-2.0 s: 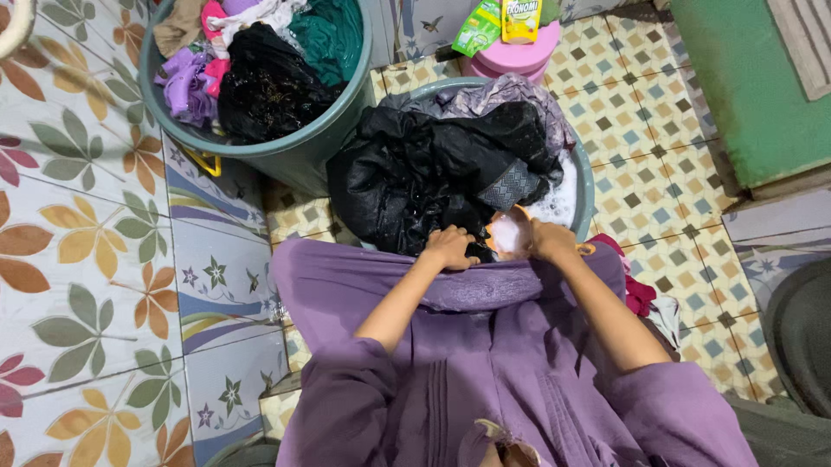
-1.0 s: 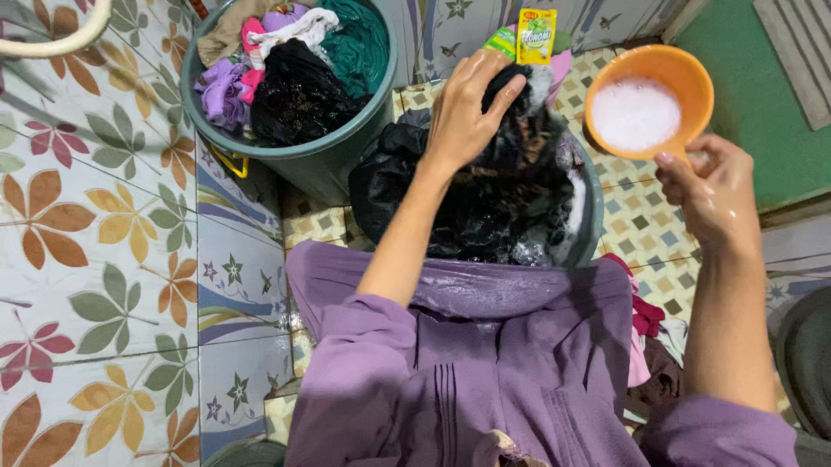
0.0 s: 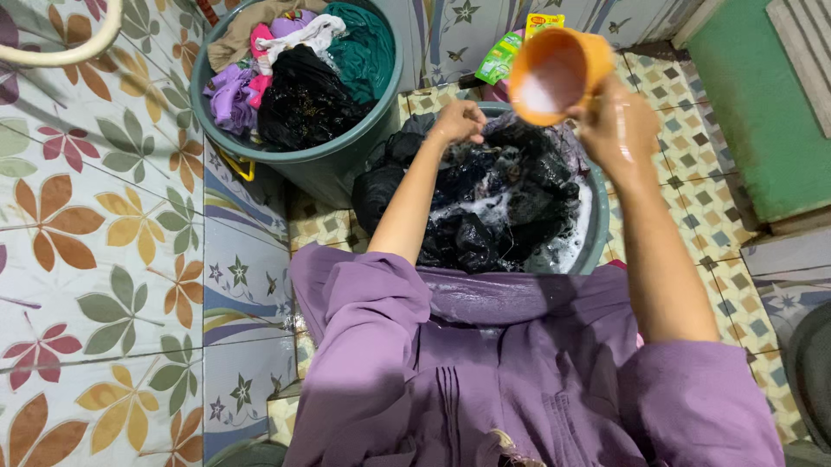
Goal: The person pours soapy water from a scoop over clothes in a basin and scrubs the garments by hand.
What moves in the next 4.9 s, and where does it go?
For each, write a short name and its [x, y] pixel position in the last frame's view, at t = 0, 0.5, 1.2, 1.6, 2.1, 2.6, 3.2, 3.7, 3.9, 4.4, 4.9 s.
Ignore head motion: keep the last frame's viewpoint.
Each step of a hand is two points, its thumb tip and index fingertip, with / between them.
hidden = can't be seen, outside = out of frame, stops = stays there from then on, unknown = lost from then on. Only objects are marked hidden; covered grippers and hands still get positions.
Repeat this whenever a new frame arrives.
orange plastic scoop: [557, 77] [547, 147] [674, 185] [633, 206] [633, 228] stops
black garment with gold floral print: [493, 182] [494, 205] [513, 177] [506, 173] [514, 183] [470, 158] [508, 187] [484, 183] [505, 176] [469, 186] [483, 193]
left hand: [484, 127]/[491, 120] [486, 166]/[483, 172] [492, 149]/[498, 137] [484, 159]/[471, 138] [488, 155]/[481, 148] [428, 121]/[412, 115] [487, 164]/[476, 146] [497, 137]/[495, 130] [456, 118]/[451, 111] [420, 147]/[425, 139] [469, 193]/[459, 186]
right hand: [567, 113]/[596, 101] [568, 171]/[591, 158] [656, 206]/[659, 200] [619, 214]/[616, 215] [569, 188]/[593, 165] [504, 173]/[512, 131] [524, 154]/[541, 162] [495, 198]/[488, 187] [567, 158]/[571, 142] [504, 195]/[490, 181] [491, 228]/[499, 203]

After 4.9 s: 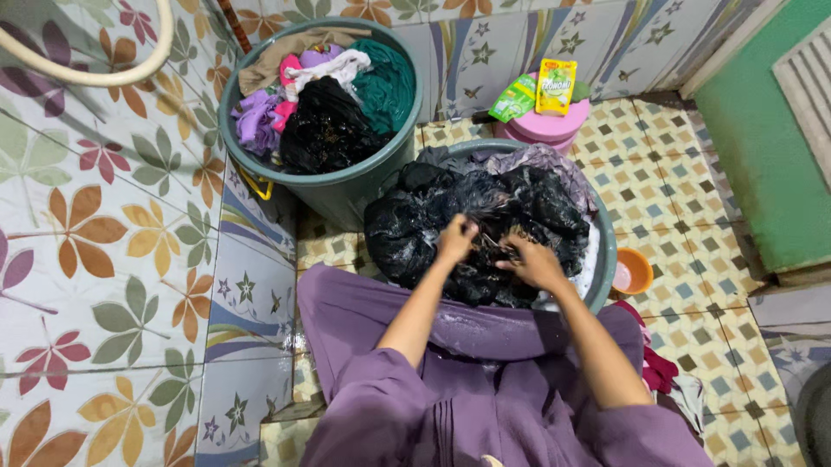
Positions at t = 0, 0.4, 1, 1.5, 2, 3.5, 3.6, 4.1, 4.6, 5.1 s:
black garment with gold floral print: [491, 231] [518, 226] [520, 237] [509, 243] [472, 236] [471, 229] [497, 223] [478, 246] [501, 252] [490, 241]
left hand: [476, 230]/[466, 222] [419, 184]/[410, 176] [431, 243]/[436, 239] [456, 232]/[448, 217] [477, 174]/[481, 177] [398, 208]/[403, 181] [381, 218]/[390, 195] [410, 259]/[417, 244] [446, 230]/[459, 225] [407, 194]/[410, 182]
right hand: [498, 266]/[506, 241] [666, 191]/[660, 208] [626, 170]/[623, 164] [558, 253]/[560, 230] [473, 237]/[467, 225] [539, 225]/[538, 226] [622, 202]/[612, 204] [508, 259]/[514, 245] [536, 278]/[535, 284] [565, 289]/[575, 283]

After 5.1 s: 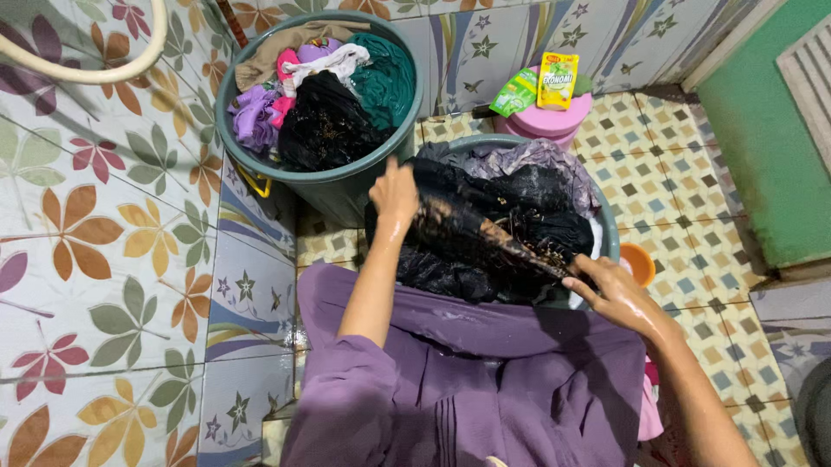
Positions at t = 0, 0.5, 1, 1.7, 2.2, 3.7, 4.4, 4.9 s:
black garment with gold floral print: [491, 231] [509, 240] [548, 173] [497, 227] [526, 215] [494, 222] [504, 234] [485, 239]
left hand: [406, 183]/[409, 171] [458, 241]/[455, 211] [447, 117]/[446, 97] [471, 232]/[469, 223] [448, 189]/[449, 185] [490, 212]/[497, 210] [525, 240]/[520, 223] [480, 216]/[482, 199]
right hand: [567, 279]/[577, 273] [534, 272]/[563, 252] [679, 138]/[669, 136] [520, 221]/[532, 206] [624, 158]/[624, 144] [499, 199]/[505, 205] [505, 264]/[516, 210] [460, 260]/[472, 247]

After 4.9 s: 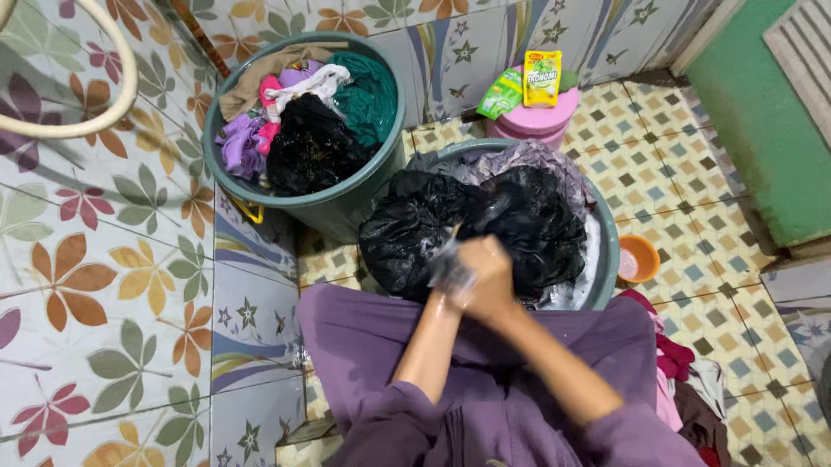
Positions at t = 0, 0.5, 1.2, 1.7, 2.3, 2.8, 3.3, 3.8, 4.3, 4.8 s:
black garment with gold floral print: [474, 253] [489, 218] [524, 225] [535, 235] [496, 242] [495, 246] [500, 240] [489, 241] [492, 241] [492, 253]
left hand: [468, 230]/[469, 213] [457, 231]/[428, 188] [488, 249]/[472, 223] [467, 215]/[465, 209] [451, 262]/[445, 253] [468, 259]/[460, 251] [466, 220]/[465, 217] [473, 198]/[472, 199] [469, 194]/[459, 188] [441, 236]/[437, 232]
right hand: [449, 277]/[460, 264] [544, 207]/[553, 187] [571, 178]/[569, 179] [649, 182]/[637, 188] [531, 244]/[539, 235] [503, 226]/[502, 215] [531, 216]/[543, 204] [502, 226]/[505, 223] [519, 207]/[521, 208] [542, 203]/[539, 219]

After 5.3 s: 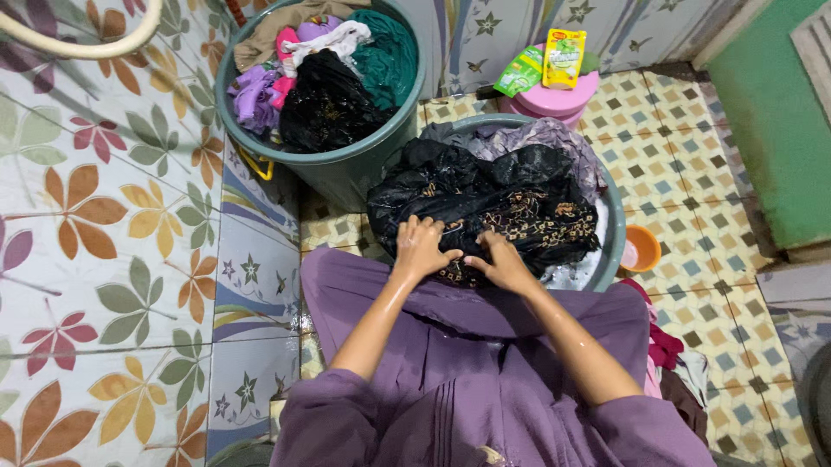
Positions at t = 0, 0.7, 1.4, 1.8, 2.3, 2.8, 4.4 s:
black garment with gold floral print: [506, 227] [501, 229] [514, 202] [487, 217] [476, 164] [510, 177] [488, 215]
left hand: [460, 255]/[440, 228] [458, 185]/[456, 192] [491, 157]/[506, 129] [403, 156]/[421, 119] [359, 86]/[355, 42] [455, 112]/[481, 96] [475, 174]/[481, 167]
right hand: [465, 262]/[479, 241] [475, 237]/[482, 211] [535, 156]/[550, 115] [547, 251]/[548, 231] [578, 226]/[579, 199] [517, 192]/[580, 111] [469, 256]/[486, 209]

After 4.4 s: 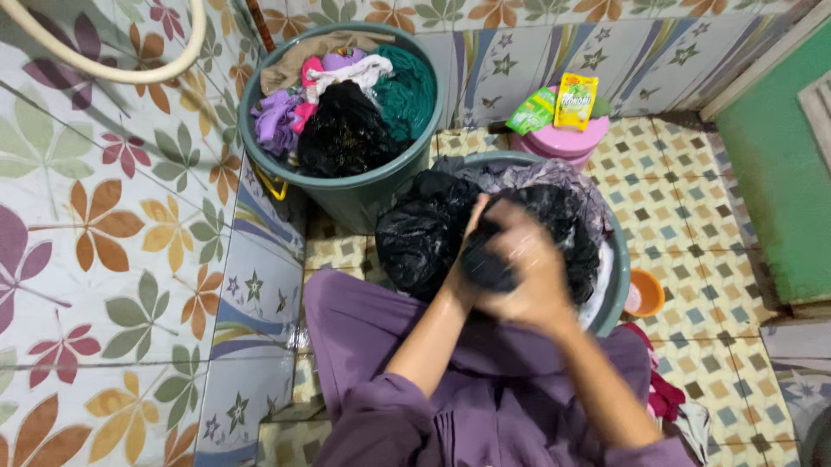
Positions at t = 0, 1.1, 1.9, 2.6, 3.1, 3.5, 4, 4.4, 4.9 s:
black garment with gold floral print: [496, 253] [567, 187] [590, 191] [551, 178] [518, 243] [513, 242] [505, 230] [536, 187] [523, 227]
left hand: [484, 213]/[489, 205] [412, 163]/[420, 154] [553, 272]/[521, 258] [390, 88]/[388, 77] [429, 219]/[415, 200] [421, 218]/[418, 208] [468, 191]/[446, 140] [457, 196]/[447, 179] [431, 198]/[427, 187]
right hand: [477, 293]/[497, 248] outside outside/[824, 103] outside [614, 197]/[634, 183] [493, 259]/[505, 227] [524, 173]/[509, 154] [657, 81]/[634, 93] [652, 194]/[658, 168]

